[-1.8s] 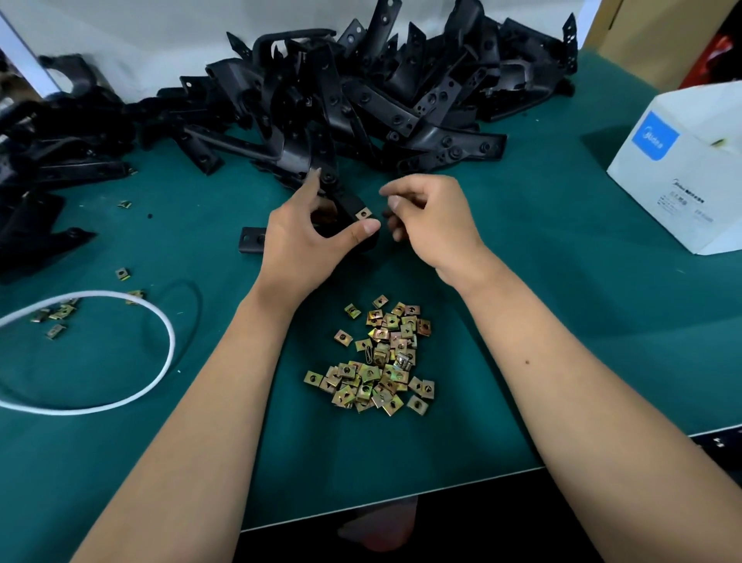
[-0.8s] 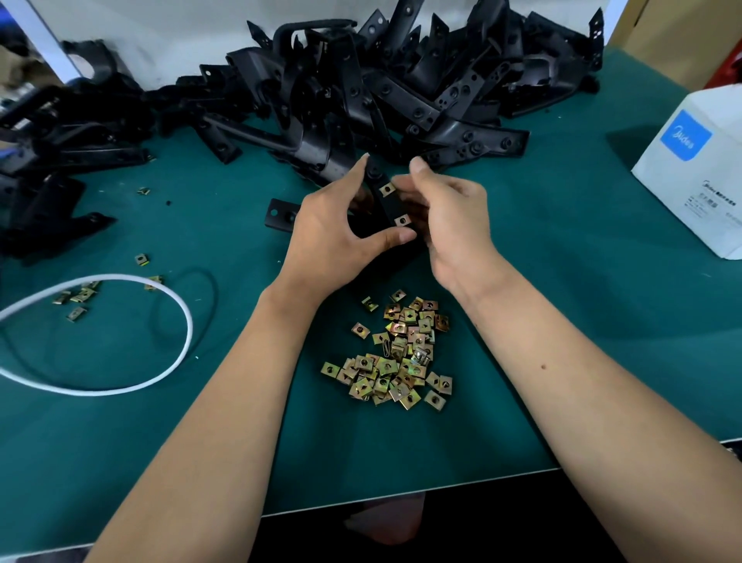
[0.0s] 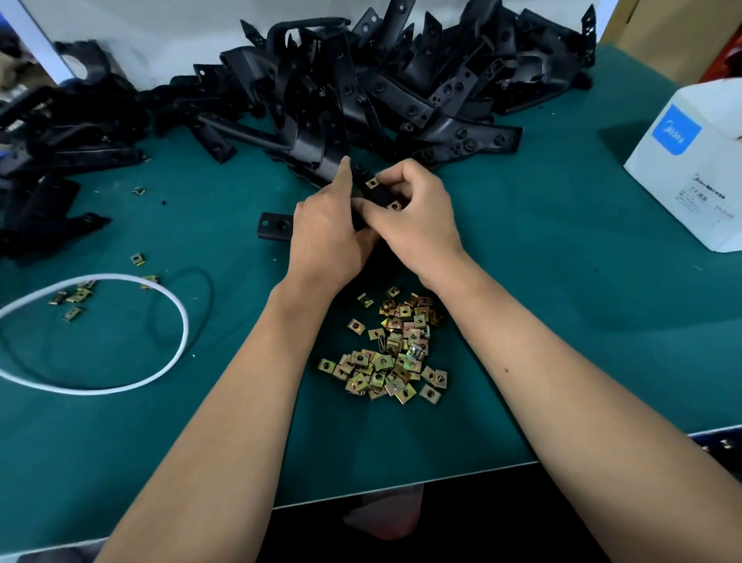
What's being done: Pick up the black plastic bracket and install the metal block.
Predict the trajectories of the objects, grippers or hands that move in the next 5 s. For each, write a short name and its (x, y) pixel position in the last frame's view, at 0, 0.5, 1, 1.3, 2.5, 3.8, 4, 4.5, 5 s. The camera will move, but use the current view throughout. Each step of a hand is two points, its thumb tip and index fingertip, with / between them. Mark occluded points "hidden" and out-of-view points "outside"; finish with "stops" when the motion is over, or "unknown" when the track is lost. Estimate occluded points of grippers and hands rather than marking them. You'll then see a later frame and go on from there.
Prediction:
black plastic bracket: (364, 203) (370, 212) (366, 210) (363, 211) (366, 216) (357, 210) (334, 221) (387, 188) outside
brass metal clip: (372, 182) (383, 182) (383, 184) (377, 182) hidden hidden hidden (395, 174) hidden
left hand: (371, 223)/(338, 155) (390, 230)/(350, 152) (385, 228)/(351, 153) (376, 232)/(347, 157) (365, 258)/(379, 159) (372, 252)/(354, 169) (347, 256)/(327, 199) (416, 223)/(373, 148) outside
right hand: (353, 202)/(373, 187) (370, 198)/(383, 185) (374, 207)/(391, 194) (368, 212)/(385, 174) (378, 185)/(381, 217) (393, 164)/(384, 207) (419, 162)/(395, 192) (393, 195)/(401, 195) outside

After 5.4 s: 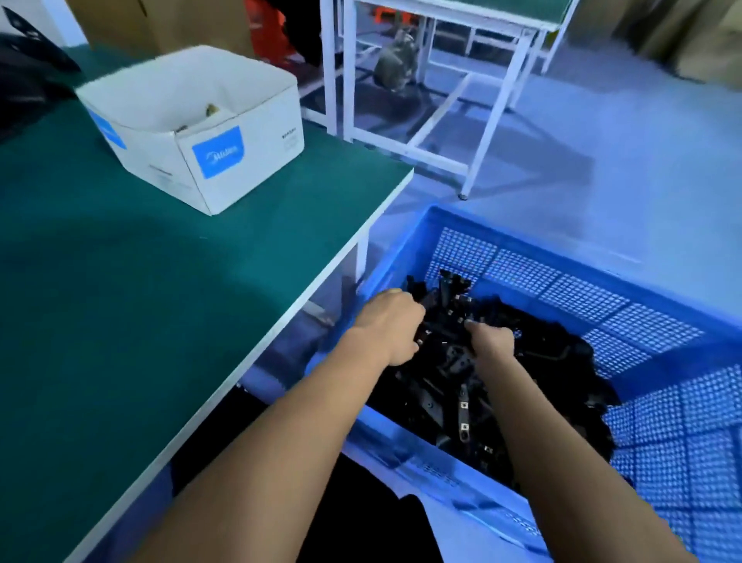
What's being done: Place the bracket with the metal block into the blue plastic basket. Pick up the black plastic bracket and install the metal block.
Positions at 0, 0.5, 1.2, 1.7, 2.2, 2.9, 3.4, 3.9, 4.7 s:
left hand: (418, 341)/(414, 317) (398, 200)/(399, 175) outside outside outside outside outside outside outside
right hand: (462, 323)/(467, 333) (427, 221)/(424, 214) outside outside outside outside outside outside outside

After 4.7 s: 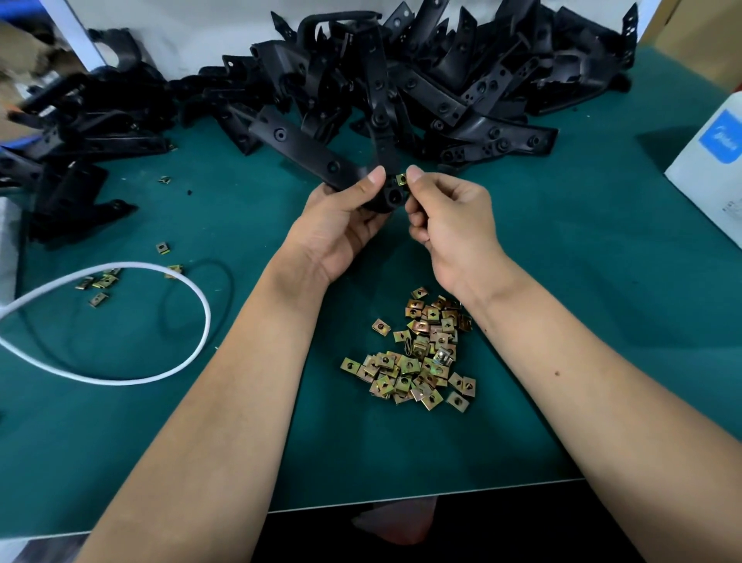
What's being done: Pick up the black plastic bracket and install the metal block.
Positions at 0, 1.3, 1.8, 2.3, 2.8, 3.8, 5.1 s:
black plastic bracket: (345, 174) (342, 164) (315, 168) (312, 164) (317, 171) (351, 180) (339, 176)
brass metal clip: (400, 179) (388, 189) (360, 190) (351, 185) (357, 196) (387, 212) (379, 205)
brass metal clip: (419, 293) (419, 293) (417, 293) (401, 272) (404, 242) (410, 174) (418, 181)
left hand: (382, 177)/(382, 174) (380, 183)/(368, 174) (348, 176)/(331, 155) (342, 166)/(344, 159) (354, 167)/(347, 168) (384, 181)/(389, 177) (377, 178)/(373, 176)
right hand: (407, 176)/(405, 196) (403, 194)/(402, 215) (415, 294)/(410, 282) (400, 276)/(403, 268) (392, 217)/(384, 211) (417, 177)/(418, 173) (423, 185)/(434, 171)

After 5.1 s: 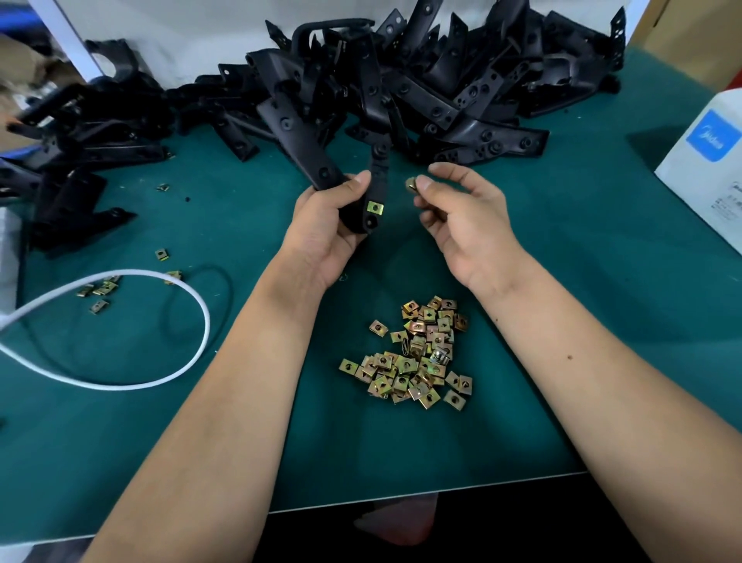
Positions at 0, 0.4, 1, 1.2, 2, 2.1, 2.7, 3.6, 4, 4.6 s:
black plastic bracket: (334, 180) (207, 146) (128, 187) (252, 179) (315, 177) (321, 176) (348, 182) (348, 181) (353, 182) (360, 184)
brass metal clip: (374, 208) (256, 151) (192, 194) (304, 191) (354, 197) (361, 200) (386, 217) (386, 215) (392, 216) (399, 216)
brass metal clip: (412, 183) (331, 226) (167, 256) (107, 267) stops
brass metal clip: (378, 329) (378, 329) (378, 329) (378, 329) (402, 204) (405, 190) (413, 179) (405, 184) (410, 182) (405, 178)
left hand: (372, 182)/(367, 180) (242, 134)/(243, 124) (170, 176)/(161, 171) (288, 174)/(283, 179) (346, 174)/(339, 173) (352, 178)/(346, 176) (383, 189)/(376, 187) (382, 188)/(381, 187) (389, 191)/(392, 191) (393, 191)/(401, 189)
right hand: (416, 188)/(428, 173) (331, 231)/(344, 217) (250, 235)/(244, 237) (341, 293)/(335, 286) (388, 226)/(390, 214) (410, 193)/(408, 186) (418, 172)/(417, 194) (408, 191)/(411, 182) (412, 192)/(420, 178) (417, 178)/(418, 169)

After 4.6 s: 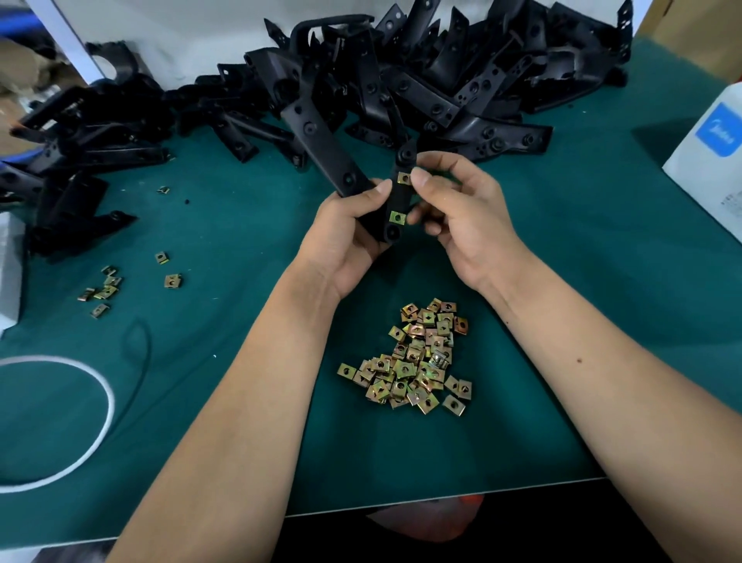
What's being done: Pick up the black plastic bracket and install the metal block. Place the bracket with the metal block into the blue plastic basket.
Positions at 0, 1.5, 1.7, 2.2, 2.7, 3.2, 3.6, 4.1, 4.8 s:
black plastic bracket: (357, 186) outside outside hidden hidden hidden hidden hidden hidden
black plastic bracket: hidden hidden hidden hidden hidden hidden (315, 138) (369, 161) (422, 162)
left hand: (391, 191)/(400, 189) outside outside outside (349, 176)/(348, 169) (271, 148)/(251, 146) (291, 121)/(297, 128) (341, 137)/(357, 143) (333, 145)/(337, 145)
right hand: (415, 178)/(417, 169) outside outside outside (396, 214)/(388, 171) (324, 171)/(286, 102) (304, 180)/(301, 120) (371, 204)/(367, 153) (399, 170)/(407, 166)

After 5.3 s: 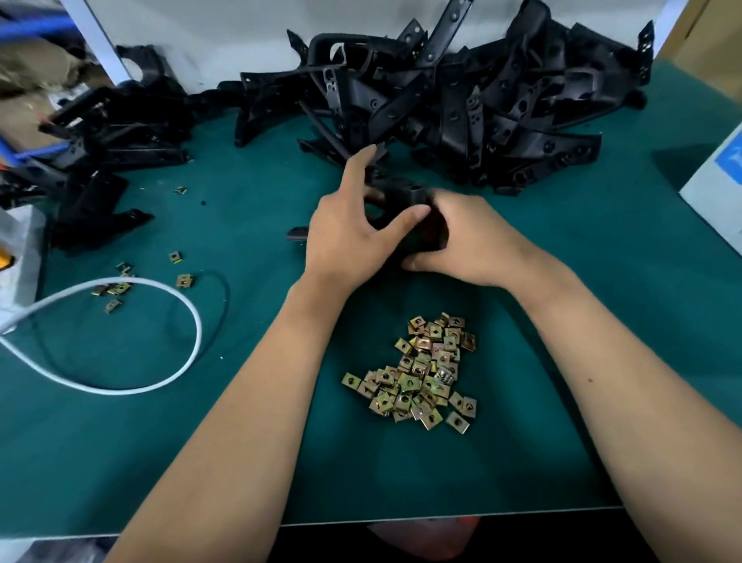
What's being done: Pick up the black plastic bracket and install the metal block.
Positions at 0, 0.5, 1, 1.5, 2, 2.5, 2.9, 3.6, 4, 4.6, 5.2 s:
black plastic bracket: (400, 209) (367, 206) (375, 203) (391, 202) (391, 202) (386, 202) (358, 204) (374, 208) (387, 211) (397, 212) (396, 204)
brass metal clip: hidden (408, 330) (418, 263) (427, 205) (421, 205) (420, 233) (417, 233) (419, 200) (423, 202) (433, 201) (424, 208)
left hand: (423, 204)/(372, 147) (391, 194)/(352, 158) (406, 208)/(355, 154) (426, 229)/(376, 159) (430, 231)/(380, 158) (404, 215)/(358, 159) (374, 192)/(330, 154) (388, 207)/(366, 165) (404, 227)/(387, 194) (418, 243)/(394, 187) (422, 241)/(378, 162)
right hand: (401, 267)/(406, 226) (402, 333)/(399, 322) (427, 217)/(421, 200) (429, 205)/(432, 197) (428, 215)/(420, 198) (436, 213)/(426, 202) (419, 235)/(419, 224) (426, 205)/(412, 190) (428, 211)/(411, 192) (431, 195)/(429, 206) (429, 209)/(416, 202)

